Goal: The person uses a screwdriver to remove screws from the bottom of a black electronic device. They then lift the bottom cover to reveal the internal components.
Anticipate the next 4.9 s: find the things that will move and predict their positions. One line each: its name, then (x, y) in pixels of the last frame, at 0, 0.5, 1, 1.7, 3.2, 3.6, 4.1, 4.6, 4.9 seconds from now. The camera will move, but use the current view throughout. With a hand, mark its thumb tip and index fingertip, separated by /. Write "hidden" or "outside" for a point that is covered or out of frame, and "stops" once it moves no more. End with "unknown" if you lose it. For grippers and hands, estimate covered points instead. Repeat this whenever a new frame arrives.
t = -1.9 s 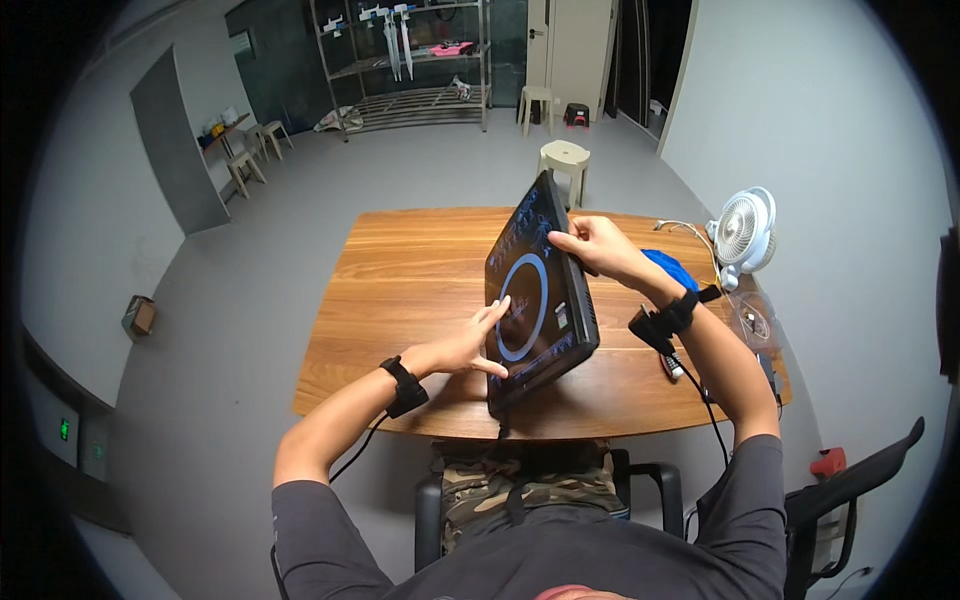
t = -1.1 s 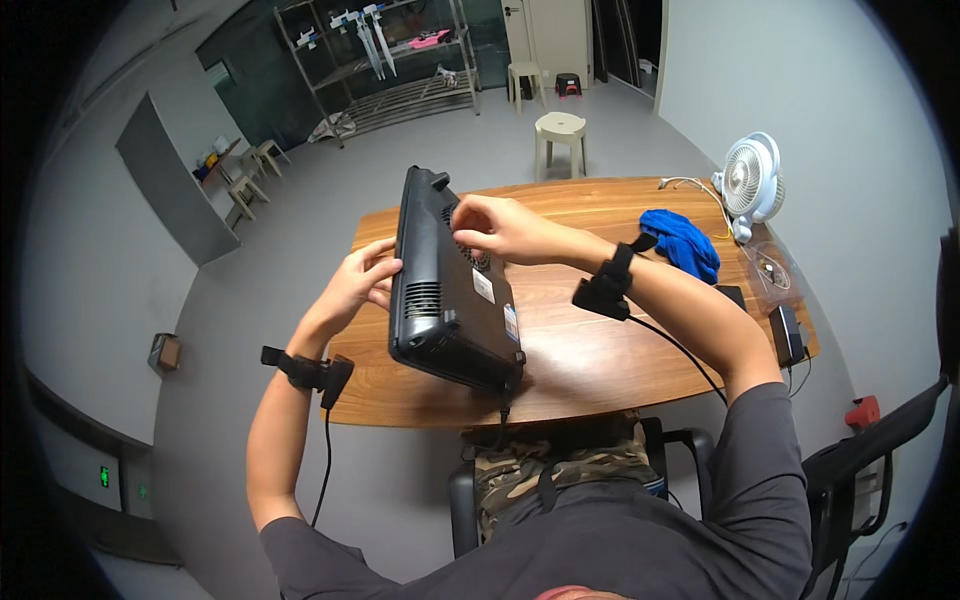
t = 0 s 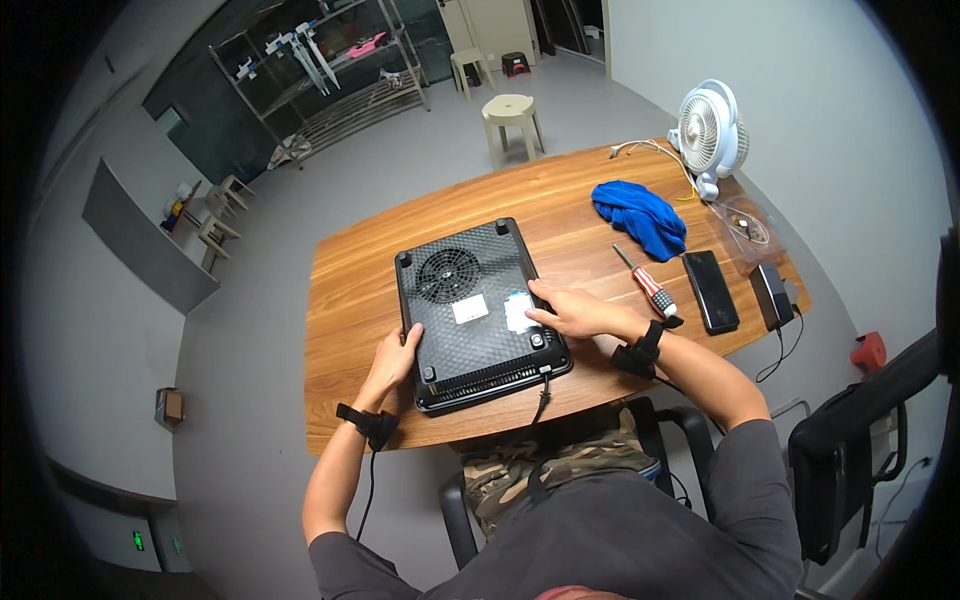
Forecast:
black induction cooktop: (477, 313) (496, 316) (509, 313) (517, 310) (524, 317) stops
screwdriver with stars-and-stripes handle: (650, 285) (650, 285) (650, 285) (650, 285) (656, 288) (651, 268) (629, 296) (624, 313) (624, 313)
left hand: (418, 325)/(408, 329) (447, 322)/(425, 340) (463, 317)/(432, 332) (471, 313)/(444, 323) (479, 318)/(450, 331) stops
right hand: (528, 318)/(533, 284) (545, 330)/(548, 289) (557, 328)/(563, 287) (566, 320)/(567, 280) (656, 306)/(670, 285) (661, 271)/(667, 257) (615, 293)/(632, 281) (607, 322)/(606, 298) (606, 323)/(605, 299)

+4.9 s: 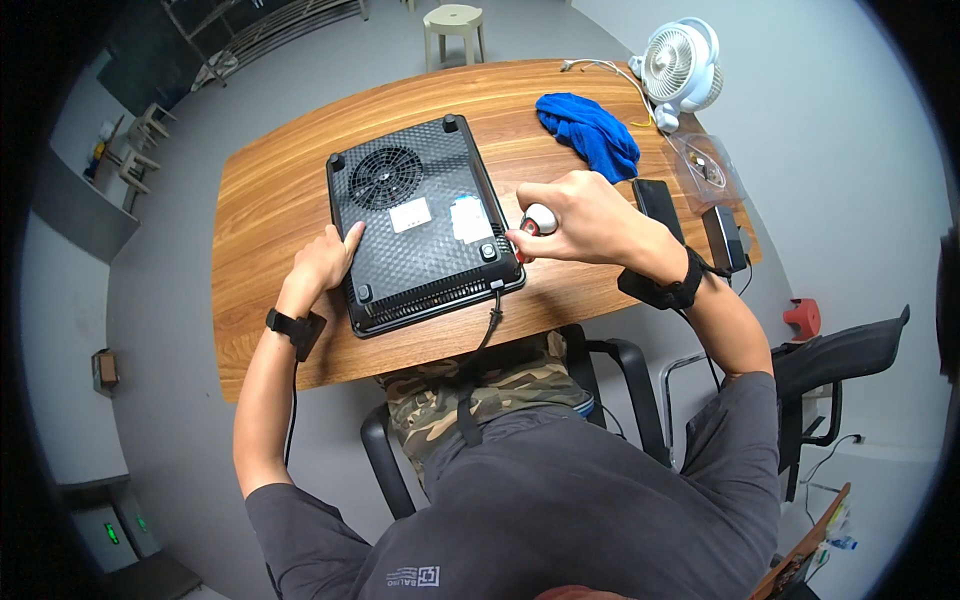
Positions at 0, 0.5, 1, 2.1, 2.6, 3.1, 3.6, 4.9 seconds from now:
screwdriver with stars-and-stripes handle: (531, 228) (522, 230) (520, 219) (521, 215) (514, 217) stops
left hand: (361, 225)/(330, 242) (359, 223)/(330, 237) (494, 225)/(501, 188) (521, 221)/(495, 197) (524, 222)/(514, 191) (525, 210)/(490, 189) (517, 217)/(486, 192) (512, 232)/(517, 194)
right hand: (513, 239)/(516, 206) (519, 258)/(512, 219) (520, 252)/(508, 212) (507, 243)/(509, 208) (502, 242)/(494, 184) (509, 237)/(494, 185) (507, 236)/(492, 187) (507, 244)/(487, 200)

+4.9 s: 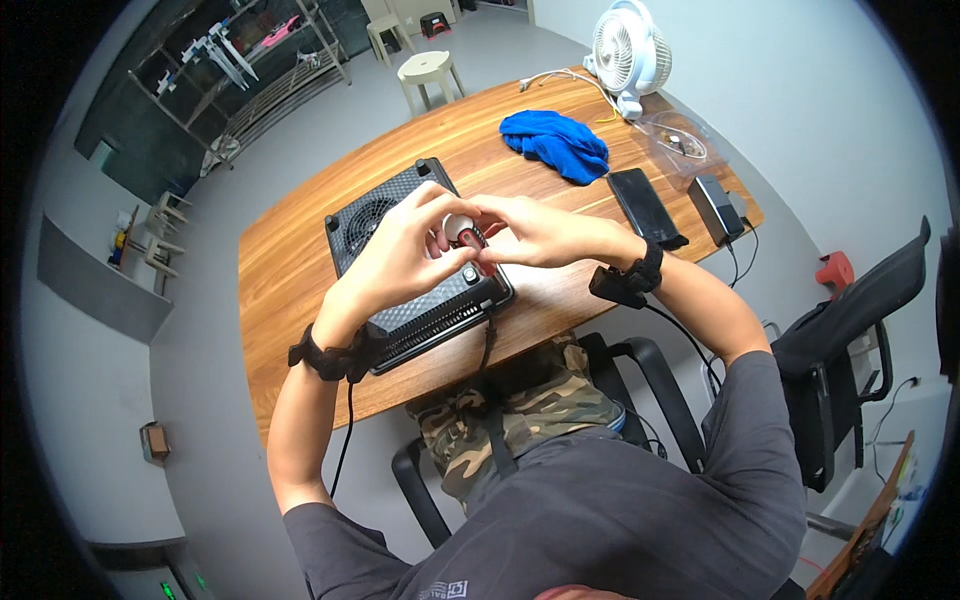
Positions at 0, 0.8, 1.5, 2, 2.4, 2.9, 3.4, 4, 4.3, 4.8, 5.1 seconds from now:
screwdriver with stars-and-stripes handle: (465, 234) (468, 227) (474, 231) (475, 228) (473, 230) (469, 232) (472, 225) (474, 219) (454, 196) (345, 241) (313, 281)
left hand: (474, 253)/(472, 217) (476, 242)/(455, 210) (483, 252)/(478, 203) (487, 247)/(480, 205) (488, 251)/(479, 209) (481, 245)/(480, 207) (477, 241)/(473, 208) (479, 237)/(470, 200) (420, 259)/(428, 233) (378, 312)/(373, 303) (344, 344)/(343, 336)
right hand: (474, 265)/(451, 230) (474, 268)/(461, 218) (477, 270)/(466, 232) (480, 271)/(477, 236) (480, 268)/(466, 230) (476, 271)/(465, 242) (478, 267)/(479, 242) (474, 266)/(485, 236) (441, 231)/(443, 195) (334, 276)/(338, 245) (308, 317)/(313, 293)

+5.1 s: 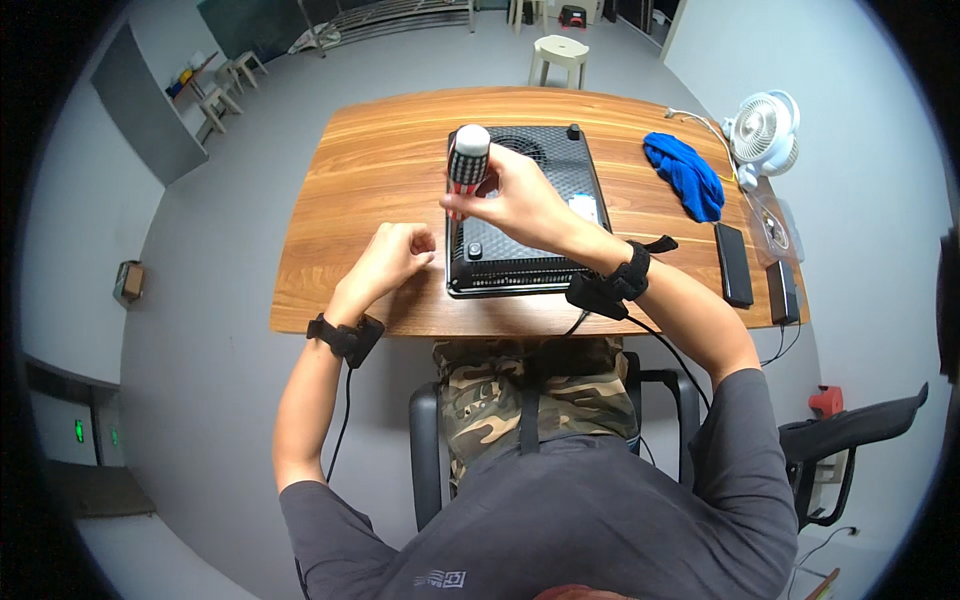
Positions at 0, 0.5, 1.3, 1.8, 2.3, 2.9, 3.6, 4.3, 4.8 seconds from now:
screwdriver with stars-and-stripes handle: (466, 171) (446, 227) (436, 225) (434, 209) (436, 208) (434, 209) (435, 210) (436, 210) (448, 210)
left hand: (428, 255)/(428, 247) (409, 262)/(409, 258) (429, 240)/(448, 182) (441, 228)/(432, 186) (440, 223)/(434, 182) (436, 224)/(435, 184) (438, 225)/(432, 186) (444, 219)/(435, 188) (448, 222)/(452, 184)
right hand: (444, 203)/(454, 184) (434, 257)/(443, 232) (436, 251)/(430, 208) (433, 245)/(436, 211) (432, 237)/(431, 206) (432, 236)/(428, 206) (434, 242)/(431, 210) stops

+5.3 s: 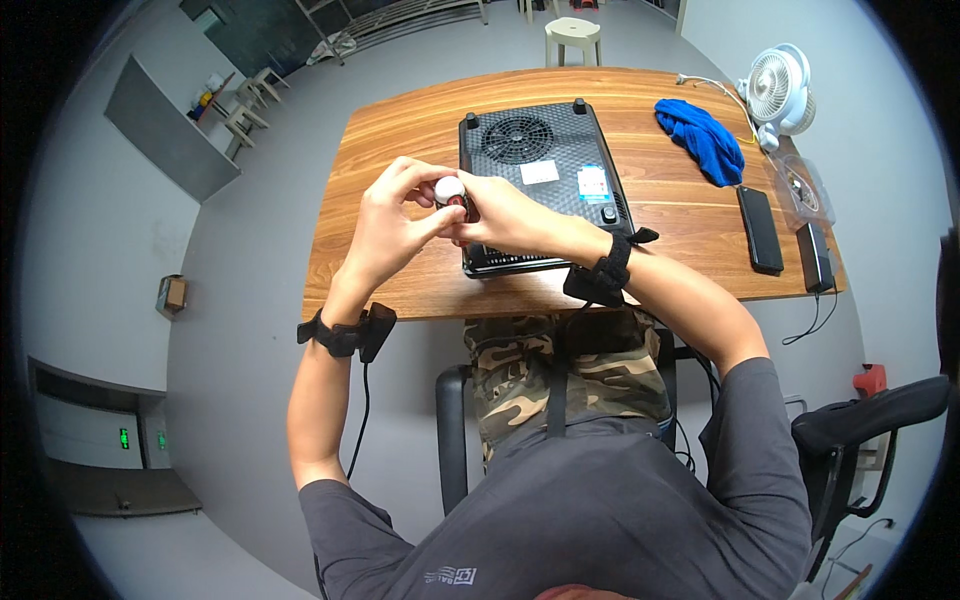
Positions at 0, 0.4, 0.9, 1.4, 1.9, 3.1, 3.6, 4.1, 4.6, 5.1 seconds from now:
screwdriver with stars-and-stripes handle: (454, 199) (464, 183) (543, 94) (593, 40) (578, 49) (578, 56) (576, 55) (574, 54) (572, 57) (566, 61)
left hand: (453, 212)/(452, 174) (467, 193)/(460, 156) (539, 99)/(537, 64) (595, 40)/(591, 19) (577, 49)/(575, 32) (578, 57)/(576, 37) (579, 55)/(573, 36) (575, 55)/(570, 37) (573, 63)/(557, 45) (571, 62)/(565, 46)
right hand: (439, 232)/(437, 194) (444, 215)/(444, 175) (525, 126)/(524, 92) (581, 61)/(582, 45) (568, 66)/(570, 51) stops

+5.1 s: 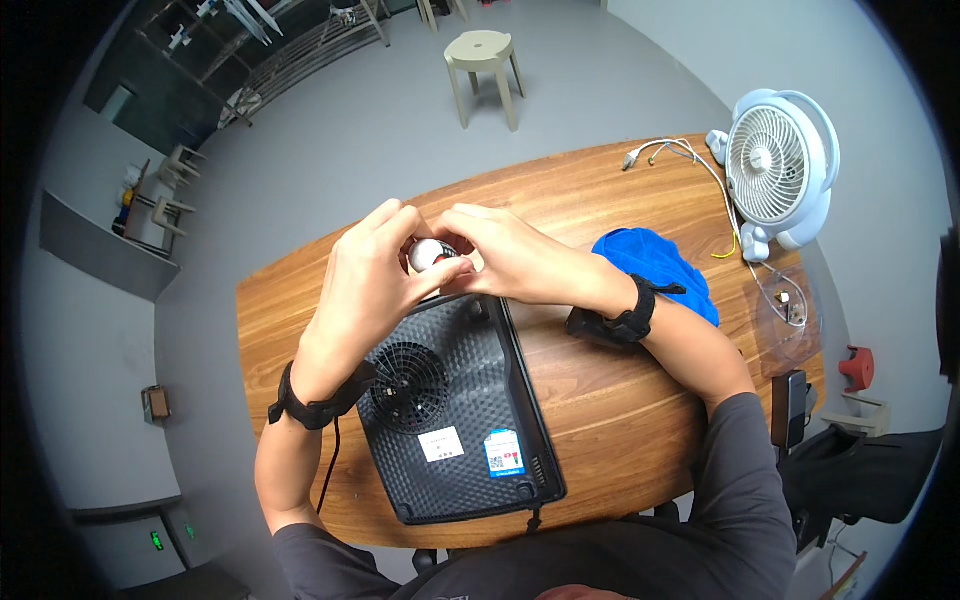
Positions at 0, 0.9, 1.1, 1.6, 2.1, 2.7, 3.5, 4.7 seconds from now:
screwdriver with stars-and-stripes handle: (437, 259) (440, 261) (442, 254) (443, 246) (443, 249) (443, 247) (426, 247) (329, 506)
left hand: (443, 263)/(429, 230) (442, 273)/(430, 233) (451, 273)/(442, 228) (446, 264)/(434, 228) (447, 266)/(442, 221) (441, 265)/(439, 215) (444, 300)/(443, 277) (355, 464)/(352, 457)
right hand: (445, 283)/(433, 234) (445, 287)/(436, 241) (448, 276)/(445, 238) (454, 275)/(439, 231) (457, 277)/(444, 238) (456, 274)/(443, 240) (433, 276)/(421, 236) (338, 523)/(318, 496)

